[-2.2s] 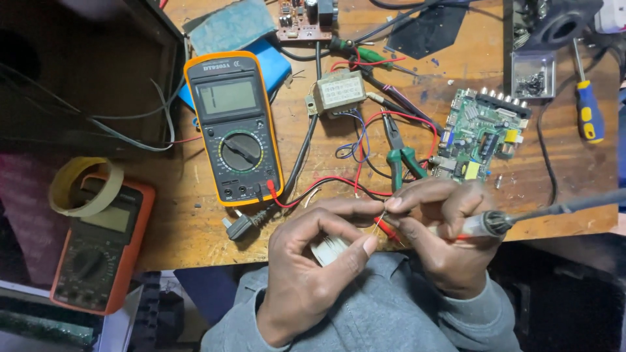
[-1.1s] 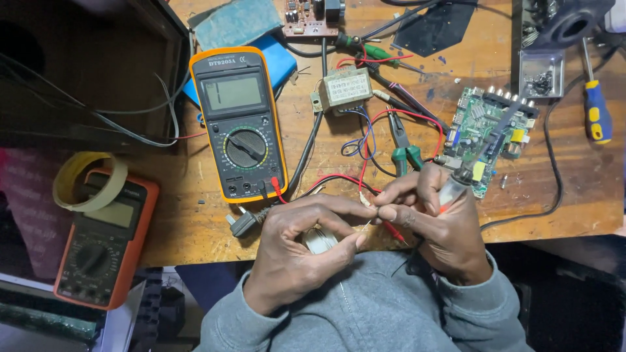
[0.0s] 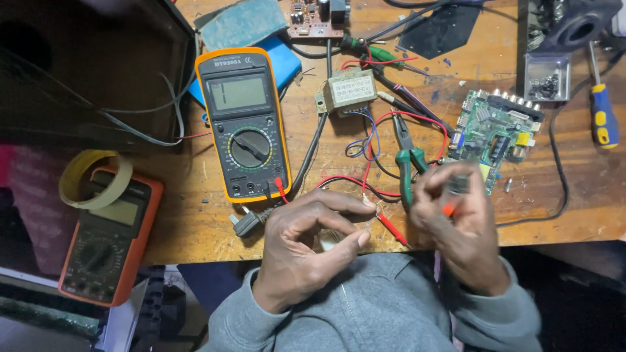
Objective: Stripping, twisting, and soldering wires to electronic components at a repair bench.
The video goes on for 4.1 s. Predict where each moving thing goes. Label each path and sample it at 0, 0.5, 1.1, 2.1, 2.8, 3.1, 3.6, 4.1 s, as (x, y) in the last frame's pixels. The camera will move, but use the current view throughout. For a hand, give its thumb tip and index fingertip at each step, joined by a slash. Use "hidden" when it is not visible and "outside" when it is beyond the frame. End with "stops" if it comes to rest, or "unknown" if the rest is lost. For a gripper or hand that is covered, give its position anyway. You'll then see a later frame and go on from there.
soldering iron with clear handle: (456, 188) (457, 224) (449, 226) (447, 227) (466, 184) (440, 150) (485, 174) (490, 177)
white spool of solder wire: (331, 241) (328, 235) (327, 234) (327, 235) (347, 229) stops
small black component with metal leads: (376, 215) (373, 211) (374, 212) (373, 213) (343, 196) (329, 188) (360, 189) (376, 200)
thin blue transformer wire: (375, 134) (375, 134) (375, 134) (375, 134) (375, 134) (375, 134) (379, 150) (382, 157)
left hand: (368, 231)/(360, 238) (366, 231)/(358, 236) (365, 230)/(357, 235) (364, 230)/(356, 235) (334, 201)/(338, 185) (321, 192)/(305, 164) (360, 198)/(343, 157) (363, 202)/(364, 202)
right hand: (419, 202)/(438, 193) (456, 238)/(464, 210) (449, 238)/(452, 214) (448, 239)/(450, 214) (463, 202)/(465, 177) (369, 171)/(402, 164) (391, 181)/(440, 192) (399, 198)/(441, 200)

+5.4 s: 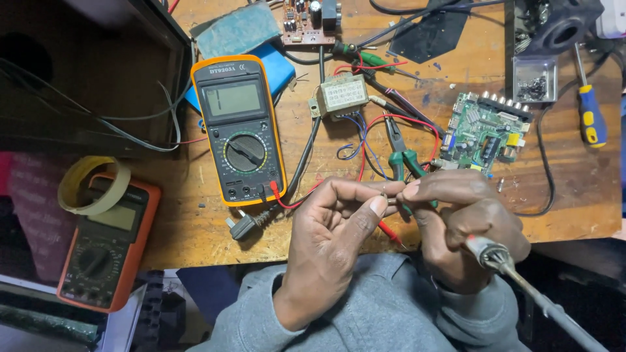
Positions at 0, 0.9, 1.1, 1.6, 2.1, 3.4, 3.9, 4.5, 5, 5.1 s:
soldering iron with clear handle: (495, 257) (483, 237) (469, 211) (430, 233) (417, 231) (441, 218) (472, 166) (419, 114) (483, 150) (481, 165)
small black component with metal leads: (390, 198) (358, 203) (351, 202) (346, 197) (338, 198) (338, 197) (339, 198) (333, 191) (359, 193) (364, 196)
thin blue transformer wire: (374, 158) (362, 160) (362, 157) (360, 154) (353, 153) (351, 150) (355, 151) (347, 132) (351, 135) (351, 136)
left hand: (380, 202)/(380, 200) (347, 209)/(348, 208) (340, 209)/(343, 205) (336, 207)/(335, 207) (330, 207)/(328, 211) (329, 208)/(327, 213) (329, 208)/(329, 210) (324, 194)/(326, 199) (355, 199)/(353, 203) (359, 200)/(357, 203)
right hand: (421, 189)/(460, 250) (390, 207)/(436, 234) (409, 209)/(443, 215) (430, 243)/(431, 221) (415, 243)/(420, 221) (442, 228)/(450, 215) (418, 182)/(444, 181) (346, 154)/(390, 157) (374, 147)/(419, 170) (374, 157)/(422, 176)

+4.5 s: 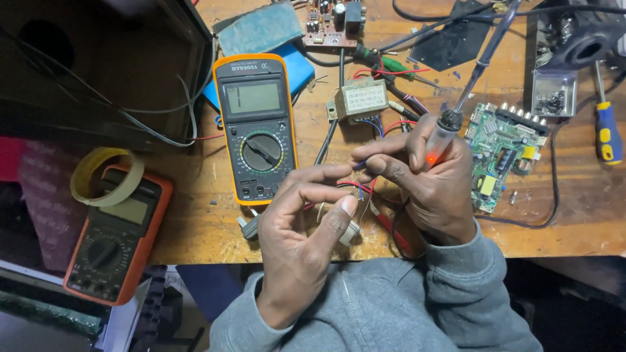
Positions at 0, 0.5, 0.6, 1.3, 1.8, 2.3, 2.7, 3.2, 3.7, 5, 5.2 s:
soldering iron with clear handle: (449, 122) (517, 164) (516, 179) (514, 212) (514, 200) (518, 208) (428, 213) (417, 222) (410, 222) (473, 169) (558, 144)
small black component with metal leads: (358, 196) (386, 200) (390, 203) (397, 203) (387, 202) (374, 199) (351, 191) (349, 188) (345, 187) stops
thin blue transformer wire: (378, 137) (382, 141) (383, 141) (387, 146) (384, 148) (381, 155) (376, 159) (376, 159) (372, 159) (375, 157) (378, 156)
thin blue transformer wire: (362, 164) (380, 156) (380, 160) (382, 157) (380, 161) (375, 160) (363, 153) (363, 149) stops
left hand: (349, 199)/(351, 203) (381, 205)/(379, 209) (386, 207)/(384, 209) (393, 207)/(394, 214) (386, 210)/(384, 216) (371, 205)/(371, 210) (348, 195)/(349, 200) (345, 192)/(344, 197) (342, 193)/(340, 197) (342, 193)/(334, 200) (337, 191)/(332, 200)
right hand: (370, 159)/(415, 165) (401, 154)/(447, 179) (400, 164)/(452, 186) (399, 189)/(451, 215) (406, 193)/(450, 214) (421, 194)/(461, 208) (433, 228)/(429, 203) (418, 234)/(415, 212) (414, 235)/(408, 212) (479, 184)/(481, 158) (553, 156)/(572, 133)

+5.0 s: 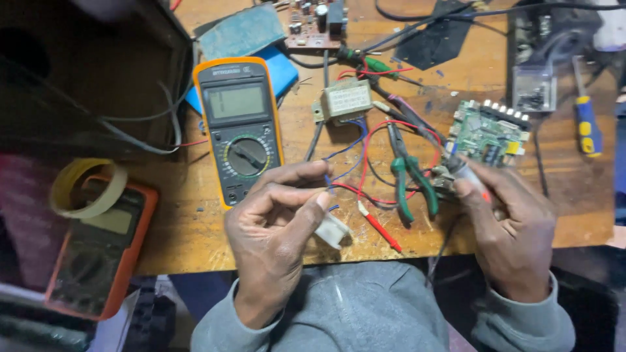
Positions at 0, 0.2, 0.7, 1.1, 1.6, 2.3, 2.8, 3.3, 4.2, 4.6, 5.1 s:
soldering iron with clear handle: (458, 169) (537, 143) (590, 104) (562, 90) stops
small black component with metal leads: (329, 189) (326, 189) (327, 188) (324, 191) (360, 211) (373, 211) (360, 209) (357, 201) (346, 199) (342, 202) (349, 201)
thin blue transformer wire: (360, 159) (364, 158) (366, 157) (360, 164) (369, 161) (369, 154) (374, 158) (372, 160) (368, 158) (366, 150) (367, 156)
thin blue transformer wire: (345, 149) (348, 148) (351, 148) (345, 157) (358, 168) (365, 163) (364, 169) (362, 171) stops
left hand: (328, 196)/(320, 203) (323, 195)/(318, 203) (322, 195)/(319, 203) (322, 200)/(318, 211) (322, 207)/(320, 191) (365, 207)/(368, 197) (353, 210)/(339, 192) (352, 211)/(332, 183) (338, 199)/(333, 187) (334, 199)/(338, 193) (347, 207)/(343, 204)
right hand: (465, 183)/(467, 158) (536, 155)/(553, 131) (591, 110)/(602, 96) (531, 141)/(542, 116) (367, 212)/(367, 206) (384, 212)/(385, 202) (372, 211)/(370, 204) (367, 210)/(367, 203) (349, 206)/(358, 201) (357, 191)/(349, 184) (354, 198)/(356, 188)

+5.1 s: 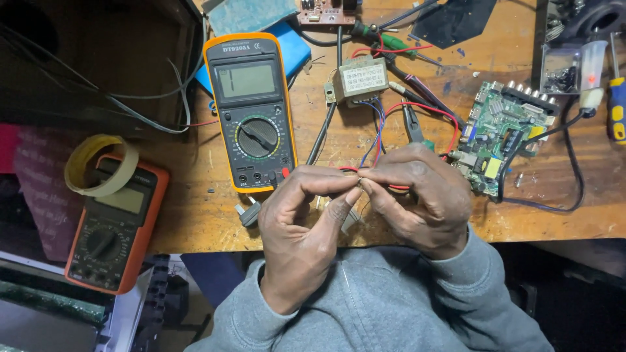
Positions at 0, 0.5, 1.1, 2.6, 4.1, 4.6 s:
soldering iron with clear handle: (592, 65) (592, 65) (592, 65) (592, 65) (624, 102) (482, 190)
small black component with metal leads: (359, 182) (357, 195) (363, 200) (397, 188) (373, 167) (382, 164)
thin blue transformer wire: (379, 135) (383, 138) (383, 141) (395, 130) (386, 139) (393, 136)
thin blue transformer wire: (369, 151) (367, 152) (374, 154) (389, 134) (378, 135) (382, 135)
left hand: (357, 188)/(353, 184) (349, 202)/(344, 194) (363, 195)/(360, 197) (394, 183)/(399, 176) (369, 167)/(363, 167) (378, 167)/(374, 166)
right hand: (364, 179)/(366, 169) (371, 198)/(375, 187) (368, 209)/(365, 202) (420, 177)/(417, 178) outside/(614, 121) (486, 200)/(471, 179)

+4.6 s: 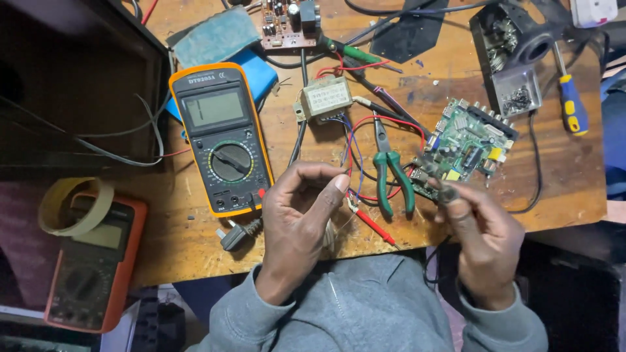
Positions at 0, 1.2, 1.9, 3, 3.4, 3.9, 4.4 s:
soldering iron with clear handle: (447, 195) (410, 206) (402, 214) (398, 217) (398, 217) (431, 198) (427, 178)
small black component with metal leads: (348, 179) (348, 181) (346, 182) (345, 184) (345, 184) (365, 189) (372, 183)
left hand: (345, 182)/(341, 181) (345, 186)/(345, 185) (342, 186)/(339, 189) (342, 186)/(338, 192) (341, 187)/(338, 191) (361, 188)/(356, 188) (366, 181)/(360, 183)
right hand: (452, 203)/(439, 184) (405, 214)/(419, 196) (412, 220)/(396, 205) (407, 223)/(392, 210) (407, 222)/(391, 211) (374, 188)/(412, 204) (379, 178)/(411, 185)

